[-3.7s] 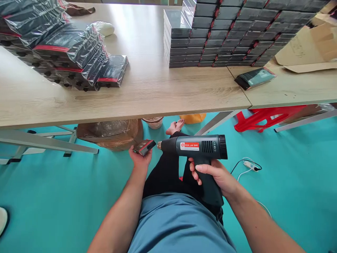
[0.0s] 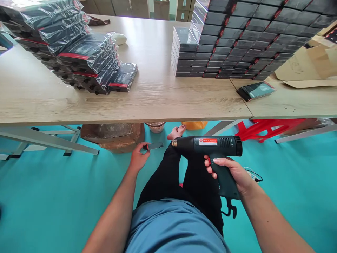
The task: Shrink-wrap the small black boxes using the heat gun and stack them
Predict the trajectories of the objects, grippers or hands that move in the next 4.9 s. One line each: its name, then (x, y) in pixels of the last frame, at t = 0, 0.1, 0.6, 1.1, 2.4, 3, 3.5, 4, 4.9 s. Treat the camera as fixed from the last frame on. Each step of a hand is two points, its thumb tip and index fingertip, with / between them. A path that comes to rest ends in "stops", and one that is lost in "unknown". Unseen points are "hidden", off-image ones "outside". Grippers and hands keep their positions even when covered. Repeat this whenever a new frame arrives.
black heat gun: (213, 148) (212, 148) (196, 143) (185, 144) (195, 150) (187, 149) (188, 152) (185, 140) (183, 159)
small black box in film: (154, 146) (154, 146) (156, 148) (148, 147) (155, 147) (150, 157) (148, 161) (150, 158) (143, 155)
left hand: (149, 151)/(151, 144) (149, 151)/(152, 145) (149, 153)/(154, 146) (148, 151)/(152, 145) (151, 152)/(155, 145) (142, 147)/(146, 143) (145, 148)/(156, 147) (146, 147)/(155, 146) (136, 149)/(141, 146)
right hand: (211, 160)/(206, 157) (211, 161)/(205, 157) (188, 163)/(186, 159) (185, 164)/(184, 160) (188, 168)/(186, 164) (185, 170)/(181, 165) (182, 168)/(182, 166) (179, 157)/(177, 154) (178, 180)/(178, 178)

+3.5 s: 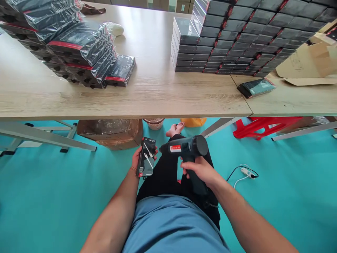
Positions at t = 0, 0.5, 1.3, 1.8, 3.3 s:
black heat gun: (186, 148) (184, 137) (182, 156) (185, 150) (177, 140)
small black box in film: (146, 157) (149, 155) (141, 152) hidden (141, 162)
left hand: (143, 144)/(154, 144) (144, 144)/(154, 143) (134, 146)/(139, 143) unknown
right hand: (181, 165)/(181, 163) (177, 153)/(176, 151) (176, 176)/(176, 174) (182, 171)/(180, 167) (174, 159)/(172, 155)

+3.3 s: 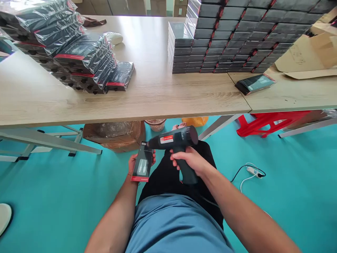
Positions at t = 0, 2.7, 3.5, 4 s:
black heat gun: (175, 140) (190, 151) (208, 144) (188, 142)
small black box in film: (143, 162) (179, 28) stops
small black box in film: (121, 75) (140, 143) (156, 150) (154, 157)
left hand: (139, 152)/(149, 148) (122, 144)/(132, 127) (154, 152)/(154, 150) (150, 160)/(152, 158)
right hand: (173, 157)/(171, 155) (187, 158)/(185, 161) (207, 161)/(203, 158) (187, 157)/(188, 155)

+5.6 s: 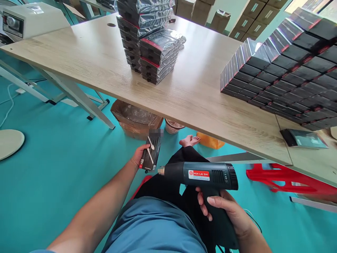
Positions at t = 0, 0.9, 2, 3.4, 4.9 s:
black heat gun: (204, 176) (202, 179) (196, 164) (221, 165) (230, 169)
small black box in film: (151, 150) (160, 148) (158, 154) (167, 156) (167, 157)
left hand: (150, 146)/(155, 146) (167, 144)/(161, 143) (160, 142)/(160, 144) (168, 144)/(173, 152) (167, 145)/(175, 150)
right hand: (207, 198)/(197, 190) (199, 200)/(195, 198) (193, 184)/(192, 181) (215, 181)/(207, 175) (225, 180)/(217, 174)

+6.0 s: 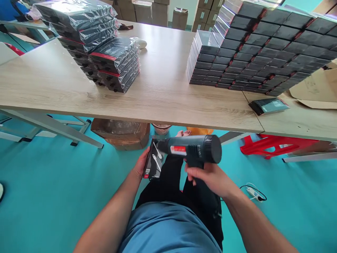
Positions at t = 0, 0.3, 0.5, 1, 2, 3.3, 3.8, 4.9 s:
black heat gun: (192, 150) (190, 169) (193, 166) (198, 162) (197, 155) (199, 169) (194, 163) (183, 154)
small black box in film: (154, 160) (152, 156) (152, 155) (147, 152) hidden (146, 153) (150, 155) (146, 158)
left hand: (151, 148)/(160, 150) (147, 146)/(158, 148) (146, 146)/(158, 147) (136, 144)/(143, 144) unknown
right hand: (187, 172)/(186, 171) (191, 187)/(192, 187) (190, 188)/(190, 189) (192, 184)/(188, 181) (188, 173)/(186, 170) (193, 188)/(188, 184) (189, 182)/(185, 176) (180, 180)/(180, 178)

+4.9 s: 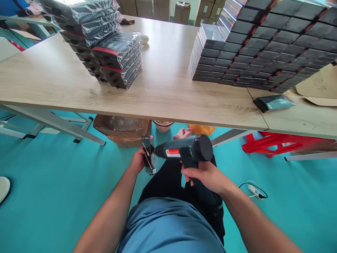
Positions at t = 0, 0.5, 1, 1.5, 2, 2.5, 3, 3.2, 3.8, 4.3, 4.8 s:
black heat gun: (186, 150) (194, 168) (187, 174) (210, 161) (210, 154) (199, 151) (177, 167) (178, 168) (185, 163) (191, 162) (184, 163)
small black box in film: (149, 155) (147, 153) (145, 150) (150, 153) (155, 159) (154, 162) (153, 151) (151, 152) (151, 154) (148, 147) (148, 148)
left hand: (146, 154)/(147, 150) (142, 142)/(146, 143) (144, 140)/(142, 141) (143, 143)/(157, 142) (153, 147)/(165, 150) (155, 147)/(163, 151) (149, 144)/(158, 146) (145, 143)/(156, 145) (146, 143)/(156, 147) (138, 140)/(150, 139) (138, 141)/(151, 141)
right hand: (183, 176)/(183, 174) (191, 189)/(188, 187) (185, 191)/(184, 192) (209, 176)/(201, 172) (210, 168)/(202, 163) (198, 170)/(192, 166) (184, 191)/(185, 189) (182, 190)/(184, 190) (189, 180)/(189, 179) (182, 188)/(182, 190) (181, 183)/(181, 181)

